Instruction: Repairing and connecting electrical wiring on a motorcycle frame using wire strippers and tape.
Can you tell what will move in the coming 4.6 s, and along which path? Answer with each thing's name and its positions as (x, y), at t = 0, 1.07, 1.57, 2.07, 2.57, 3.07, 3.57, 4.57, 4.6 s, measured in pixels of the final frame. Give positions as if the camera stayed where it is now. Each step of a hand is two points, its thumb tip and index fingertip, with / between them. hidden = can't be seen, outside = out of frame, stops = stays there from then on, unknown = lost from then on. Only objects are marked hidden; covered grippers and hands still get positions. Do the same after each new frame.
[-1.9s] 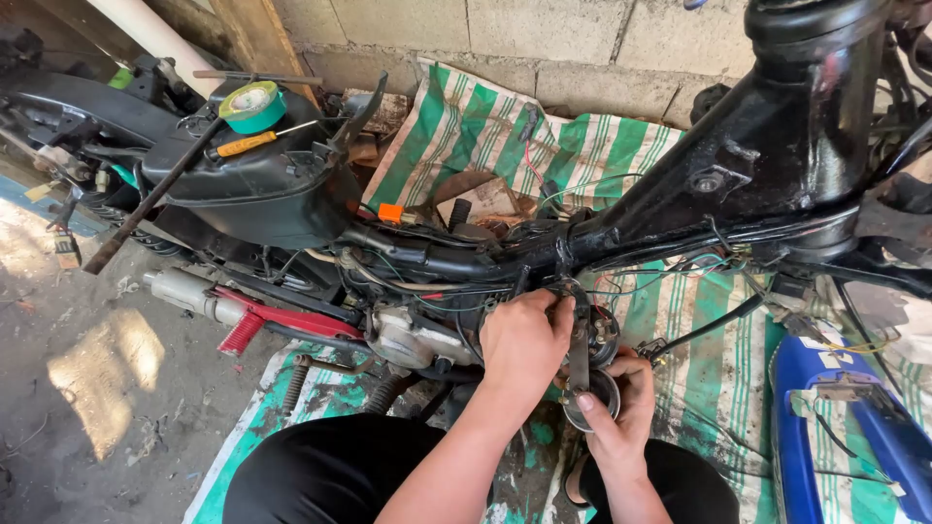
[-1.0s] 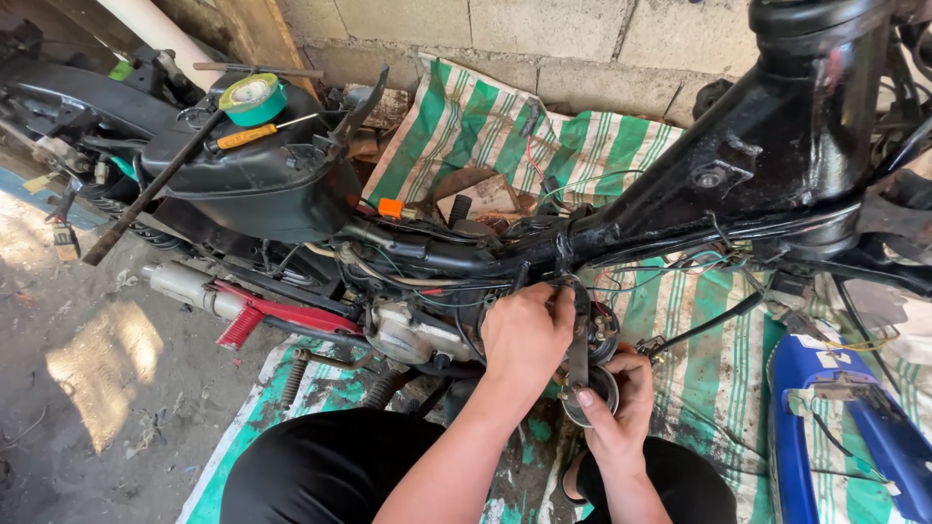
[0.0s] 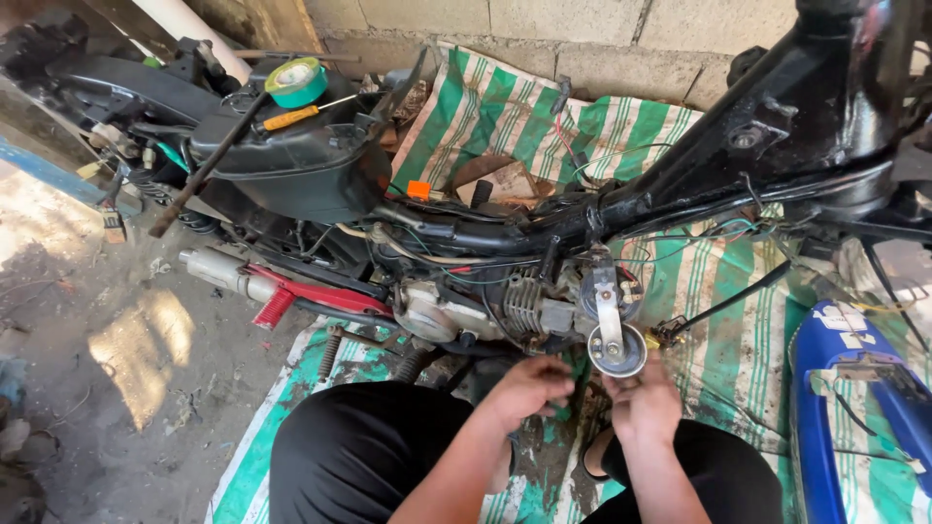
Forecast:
round metal horn with bracket: (616, 348) (585, 360) stops
red and green wire bundle: (566, 141) (566, 141) (566, 141) (564, 192) (574, 188) (580, 177) (575, 186) stops
long strip of black tape: (562, 95) (562, 95) (562, 95) (554, 151) (582, 145) (592, 148) (555, 176) hidden hidden
left hand: (562, 380)/(570, 374) (527, 260)/(534, 275) (516, 166)/(520, 166) (528, 164)/(534, 140) (553, 185)/(552, 150) (547, 179)/(553, 150) (560, 166)/(559, 149) (554, 176)/(557, 175) (554, 177)/(558, 176)
right hand: (654, 355)/(638, 346) (594, 456)/(575, 446) unknown

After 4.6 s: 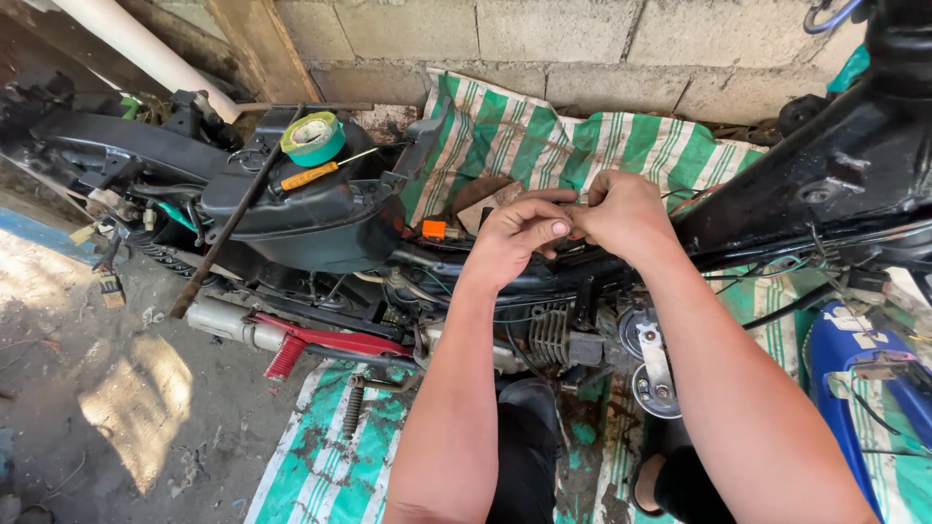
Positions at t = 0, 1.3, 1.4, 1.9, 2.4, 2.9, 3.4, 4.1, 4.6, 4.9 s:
red and green wire bundle: (575, 221) (545, 256) (549, 255) (566, 263) (545, 267) (520, 254) (546, 257) (563, 256) (570, 272) (568, 267)
long strip of black tape: hidden (511, 265) (515, 265) (534, 283) (559, 256) (516, 233) (522, 281) (528, 276) (543, 286) (558, 284)
left hand: (567, 220)/(570, 218) (533, 221)/(531, 225) (534, 224)/(532, 223) (532, 233)/(536, 234) (523, 234)/(539, 237) (541, 254)/(536, 226) (525, 248)/(523, 236) (514, 248)/(517, 240) (528, 241)/(542, 230) (535, 246)/(547, 227)
right hand: (568, 211)/(592, 215) (544, 244)/(535, 257) (545, 247)/(536, 264) (545, 264)/(536, 279) (574, 215)/(574, 235) (563, 182)/(557, 203) (522, 288)/(522, 291) (532, 262)/(519, 266) (559, 271)/(547, 286) (580, 276)/(571, 294)

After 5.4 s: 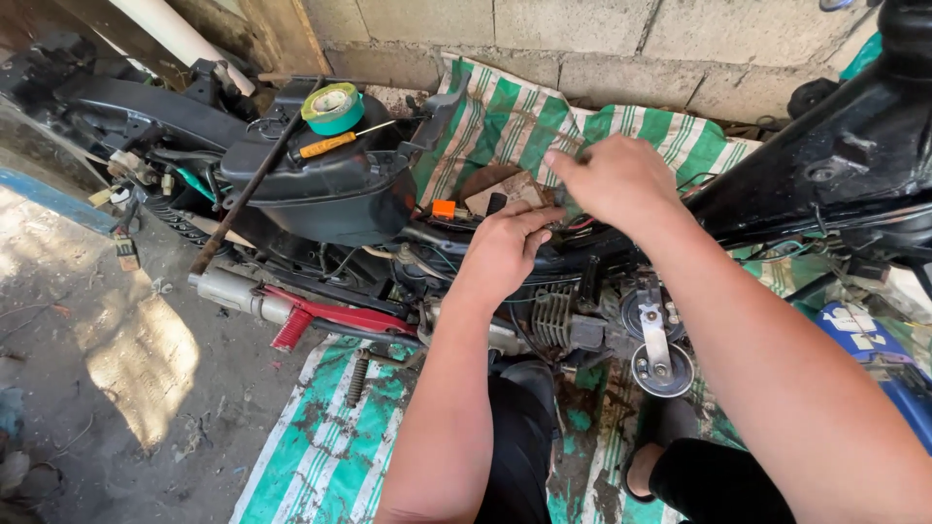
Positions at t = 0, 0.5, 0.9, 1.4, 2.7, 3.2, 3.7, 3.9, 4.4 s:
long strip of black tape: (565, 189) (547, 247) (545, 229) (547, 250) (602, 195) (604, 198) (595, 199) (594, 203) (569, 206)
left hand: (549, 226)/(565, 207) (543, 229)/(555, 205) (535, 224)/(544, 211) (527, 213)/(541, 208) (545, 222)/(551, 222) (553, 253)/(552, 250) (580, 246)/(569, 214) (569, 243)/(566, 225) (571, 248)/(570, 221)
right hand: (543, 154)/(583, 182) (560, 294)/(562, 255) (543, 243)/(532, 236) (560, 268)/(545, 281) (610, 202)/(618, 194) (631, 191)/(632, 187) (615, 199)/(618, 192) (615, 190)/(613, 180) (576, 177)/(567, 180)

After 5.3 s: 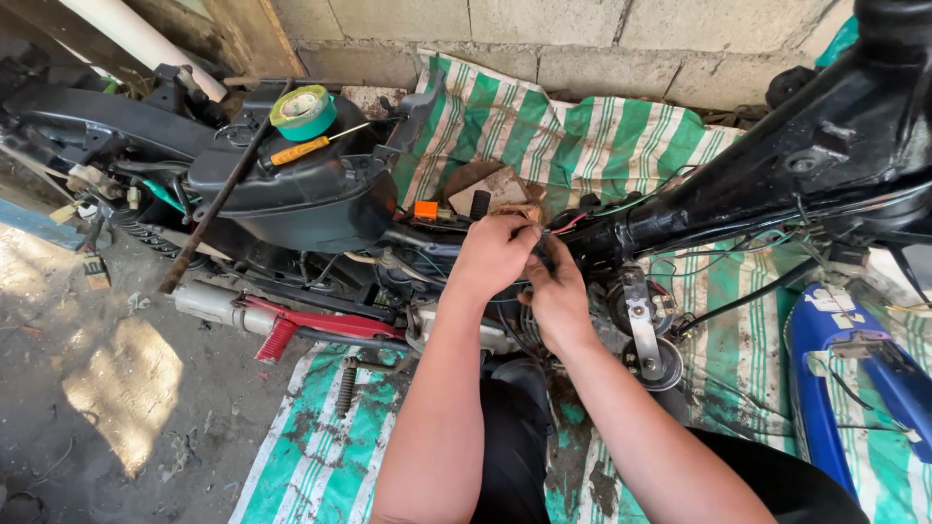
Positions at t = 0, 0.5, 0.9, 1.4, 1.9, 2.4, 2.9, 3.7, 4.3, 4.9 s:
red and green wire bundle: (568, 226) (578, 233) (577, 233) (576, 231) (580, 229) (579, 227) (578, 226) (572, 227) (575, 220) (582, 208)
long strip of black tape: (543, 250) (557, 272) (568, 272) (567, 270) (569, 272) (571, 269) (570, 268) (565, 271) (563, 276) (558, 342)
small black tape piece: hidden hidden (514, 231) (520, 239) (526, 239) (530, 241) (528, 235) (525, 250) hidden hidden
left hand: (533, 226)/(537, 223) (485, 207)/(501, 216) (509, 212)/(537, 217) (517, 226)/(548, 216) (521, 232)/(551, 214) (521, 233)/(550, 208) (518, 224)/(546, 203) (524, 217)/(555, 202) (578, 233)/(560, 216) (573, 217)/(559, 208)
right hand: (533, 258)/(537, 234) (554, 282)/(537, 295) (572, 286)/(556, 299) (576, 286)/(558, 296) (578, 289)/(560, 297) (580, 287)/(562, 291) (581, 288)/(563, 291) (578, 291)/(558, 292) (570, 297)/(551, 302) (566, 363)/(547, 367)

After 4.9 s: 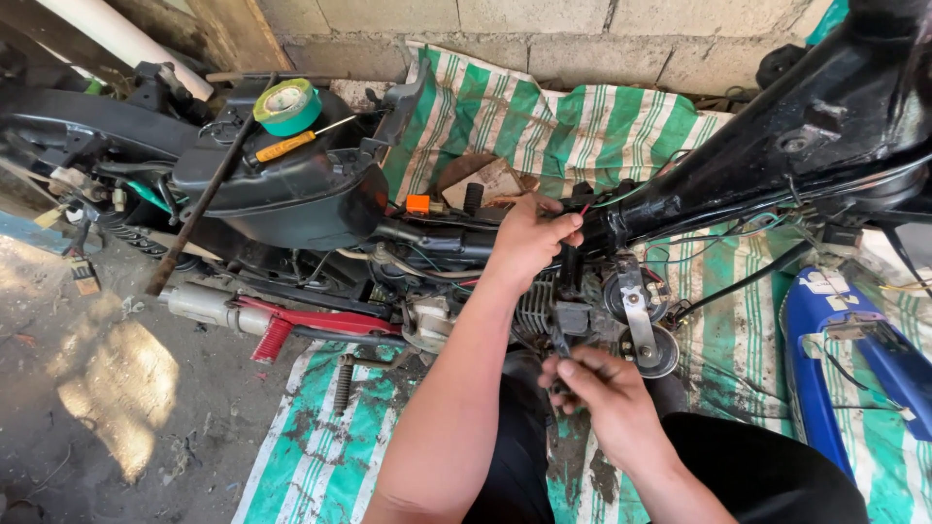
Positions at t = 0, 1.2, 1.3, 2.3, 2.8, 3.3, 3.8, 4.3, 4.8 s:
red and green wire bundle: (584, 211) (542, 155) stops
small black tape piece: hidden (505, 242) (503, 245) (518, 256) (527, 252) (537, 249) (573, 269) (595, 306) (659, 328)
left hand: (575, 220)/(561, 210) (462, 171)/(535, 173) (465, 173)/(536, 176) (535, 240)/(546, 176) (524, 209)/(536, 195) (468, 179)/(560, 176) (528, 190)/(611, 200) (559, 213)/(642, 225) (637, 344)/(637, 282)
right hand: (567, 368)/(548, 371) (614, 434)/(613, 404) (616, 433)/(608, 404) (618, 420)/(613, 404) (623, 415)/(624, 391) (633, 415)/(635, 384) (658, 396)/(661, 378) (599, 331)/(600, 299) (655, 350)/(685, 329)

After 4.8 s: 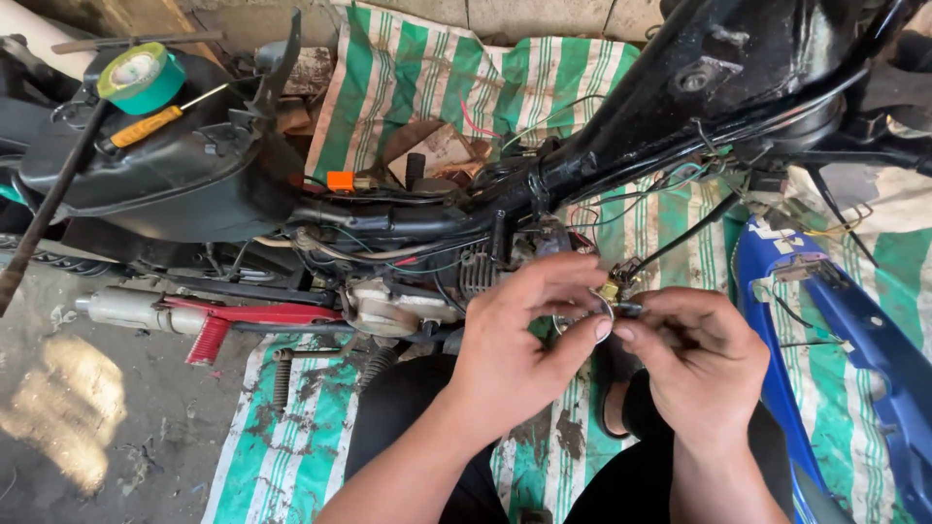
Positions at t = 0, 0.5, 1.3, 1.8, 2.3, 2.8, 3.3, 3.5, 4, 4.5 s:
small black tape piece: (625, 310) (603, 308) (607, 298) (605, 310) (610, 305) (614, 300) (621, 303) (624, 307) (622, 312) (611, 315)
left hand: (600, 331)/(592, 264) (584, 309)/(578, 268) (570, 305)/(582, 267) (583, 301)/(594, 271) (588, 299)/(600, 270) (590, 307)/(595, 265) (576, 301)/(586, 244) (589, 318)/(586, 250) (591, 320)/(602, 277) (580, 317)/(587, 259)
right hand: (624, 331)/(654, 306) (610, 334)/(627, 303) (612, 313)/(614, 292) (597, 323)/(611, 293) (603, 314)/(613, 291) (621, 317)/(624, 296) (629, 323)/(635, 303) (626, 323)/(634, 305) (639, 320)/(624, 309) (615, 330)/(615, 308)

